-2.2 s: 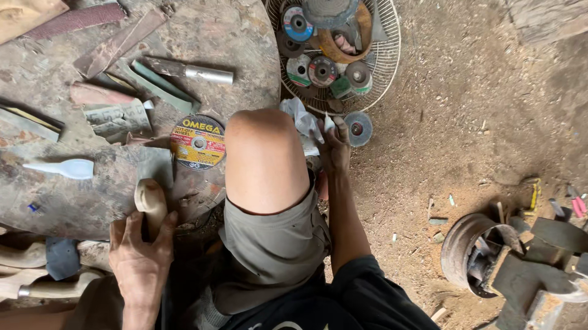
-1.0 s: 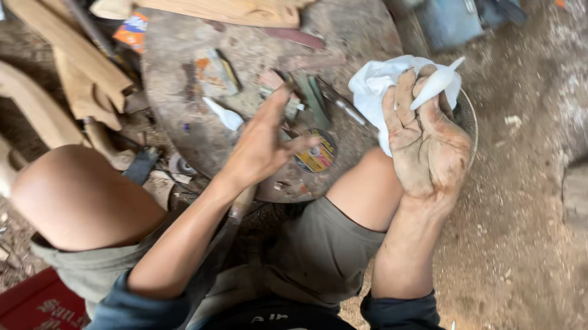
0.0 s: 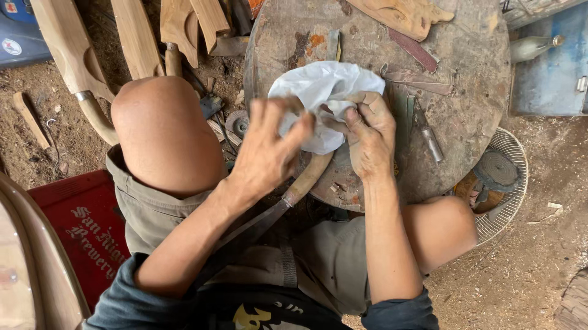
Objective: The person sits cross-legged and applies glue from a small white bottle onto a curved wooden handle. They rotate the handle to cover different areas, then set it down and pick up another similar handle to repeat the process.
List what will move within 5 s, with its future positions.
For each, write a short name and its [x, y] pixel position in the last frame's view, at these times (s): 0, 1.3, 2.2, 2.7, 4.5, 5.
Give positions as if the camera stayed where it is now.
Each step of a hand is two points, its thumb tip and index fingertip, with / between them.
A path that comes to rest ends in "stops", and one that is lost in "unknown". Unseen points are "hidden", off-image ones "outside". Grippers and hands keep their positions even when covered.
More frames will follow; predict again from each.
machete with curved wooden handle: [300, 187] [300, 187] [300, 187] [303, 196] [287, 175] [289, 171]
white plastic bag of sawdust: [322, 99] [325, 104] [314, 106] [313, 117] stops
small white glue bottle with green label: [338, 108] [300, 109] [294, 127] [291, 137] hidden hidden
left hand: [285, 132]/[311, 110] [303, 118]/[296, 90] [273, 95]/[267, 85] [300, 140]/[296, 129] unknown
right hand: [348, 108]/[349, 97] [302, 122]/[303, 113] [334, 145]/[355, 148] [322, 179]/[349, 166] [284, 109]/[287, 104] [293, 114]/[297, 110]

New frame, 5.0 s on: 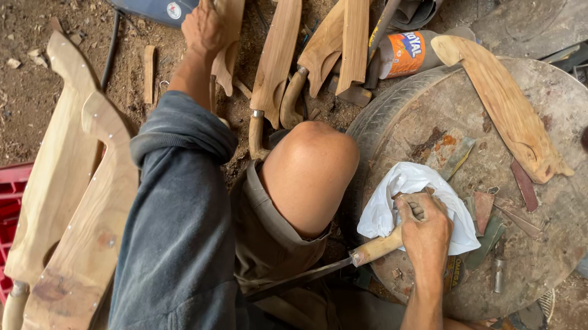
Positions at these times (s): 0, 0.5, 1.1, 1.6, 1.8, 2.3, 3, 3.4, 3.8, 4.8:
machete with curved wooden handle: [370, 250] [377, 257] [386, 260] [380, 260] [380, 259] [384, 262] [386, 263] [386, 261] [386, 264] [380, 266]
left hand: outside [352, 71]/[369, 63] [351, 273]/[368, 249] [355, 280]/[368, 257] [356, 280]/[369, 257] [367, 278]/[375, 257] [374, 278]/[377, 258] [365, 278]/[378, 258] [369, 280]/[379, 258] [378, 284]/[383, 255]
right hand: [400, 202]/[404, 199] [425, 229]/[427, 227] [433, 252]/[438, 246] [432, 270]/[439, 259] [415, 274]/[430, 265] [417, 281]/[433, 263] [416, 287]/[431, 266] [416, 294]/[422, 266] [413, 284]/[445, 267] [440, 310]/[438, 299]

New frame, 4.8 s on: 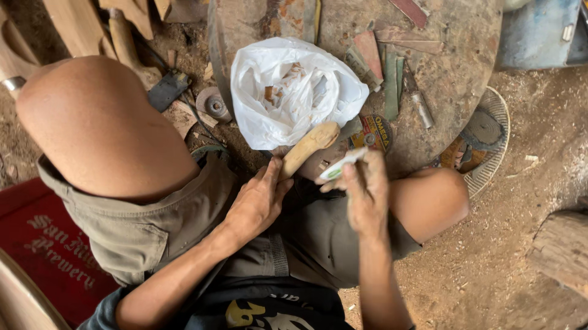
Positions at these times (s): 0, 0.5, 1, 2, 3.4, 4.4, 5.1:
machete with curved wooden handle: [292, 160] [292, 161] [291, 161] [303, 143] [296, 143] stops
small white glue bottle with green label: [340, 167] [368, 142] [362, 140] [407, 114] [379, 119] [365, 123] [365, 121]
left hand: [292, 177]/[285, 148] [293, 176]/[283, 149] [292, 178]/[280, 150] [305, 162]/[292, 150] [301, 158]/[288, 146] stops
right hand: [349, 165]/[348, 156] [359, 140]/[359, 130] [353, 138]/[353, 133] [394, 111]/[390, 105] [363, 117]/[364, 110] [348, 120]/[353, 111] [347, 118]/[351, 111]

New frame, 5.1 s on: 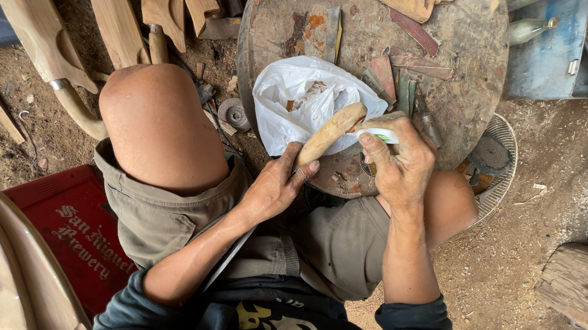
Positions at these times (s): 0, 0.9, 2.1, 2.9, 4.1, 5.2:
machete with curved wooden handle: [310, 152] [302, 151] [303, 150] [304, 149] [297, 151] [297, 153]
small white glue bottle with green label: [379, 136] [367, 126] [342, 125] [352, 117] [369, 136] [378, 130]
left hand: [317, 164]/[306, 151] [315, 153]/[307, 153] [314, 155]/[304, 158] [312, 157]/[302, 158] [302, 167]/[287, 152] [300, 172]/[284, 150]
right hand: [362, 132]/[366, 126] [354, 122]/[357, 117] [330, 125]/[335, 118] [339, 116]/[347, 115] [359, 132]/[360, 131] [369, 126]/[370, 126]

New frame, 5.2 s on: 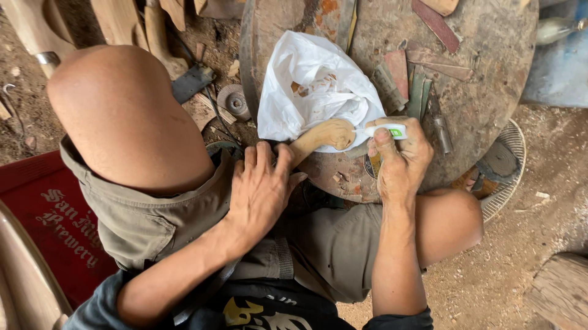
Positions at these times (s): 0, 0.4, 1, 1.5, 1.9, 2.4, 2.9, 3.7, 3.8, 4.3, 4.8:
machete with curved wooden handle: [298, 151] [293, 163] [293, 163] [300, 157] [307, 152] [308, 147] [298, 152] stops
small white glue bottle with green label: [388, 132] [391, 130] [396, 130] [405, 131] [404, 133] [393, 137] [371, 137] [397, 142] stops
left hand: [300, 170]/[284, 146] [296, 79]/[317, 52] [341, 145]/[356, 131] [329, 172]/[352, 150] [317, 177]/[350, 154] [290, 186]/[303, 151] [280, 175]/[279, 147] stops
right hand: [378, 127]/[379, 126] [383, 126]/[383, 124] [392, 128]/[389, 125] [399, 126]/[396, 125] [397, 129]/[396, 128] [381, 133]/[382, 131] [359, 136]/[362, 133] [385, 138]/[389, 129] [388, 140]/[389, 131] [384, 136]/[387, 127] [388, 138]/[391, 130]

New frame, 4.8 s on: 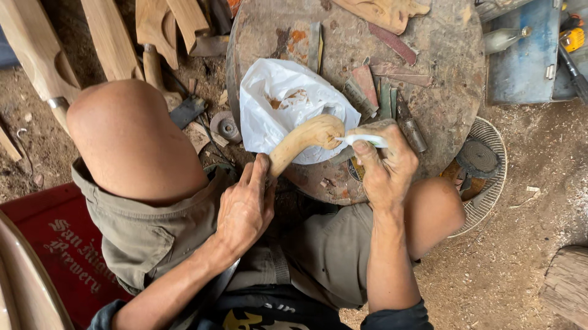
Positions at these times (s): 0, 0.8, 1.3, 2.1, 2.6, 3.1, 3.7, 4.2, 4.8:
machete with curved wooden handle: [280, 157] [280, 158] [278, 157] [278, 157] [280, 164] [281, 169] [278, 164] [277, 176] [279, 177]
small white glue bottle with green label: [366, 140] [365, 142] [370, 139] [368, 140] [403, 130] [392, 151] [370, 153] [381, 149] [379, 150]
left hand: [269, 184]/[266, 158] [270, 184]/[266, 159] [271, 185]/[264, 156] [270, 186]/[264, 156] [271, 192]/[265, 161] [271, 195]/[268, 164] [270, 193]/[264, 160] [276, 201]/[261, 173] [278, 203]/[262, 175]
right hand: [356, 138]/[359, 131] [354, 140]/[359, 132] [360, 136]/[362, 130] [355, 138]/[357, 134] [404, 124]/[403, 121] [389, 151]/[387, 139] [355, 152]/[360, 145] [376, 148]/[376, 141] [371, 145]/[373, 139]

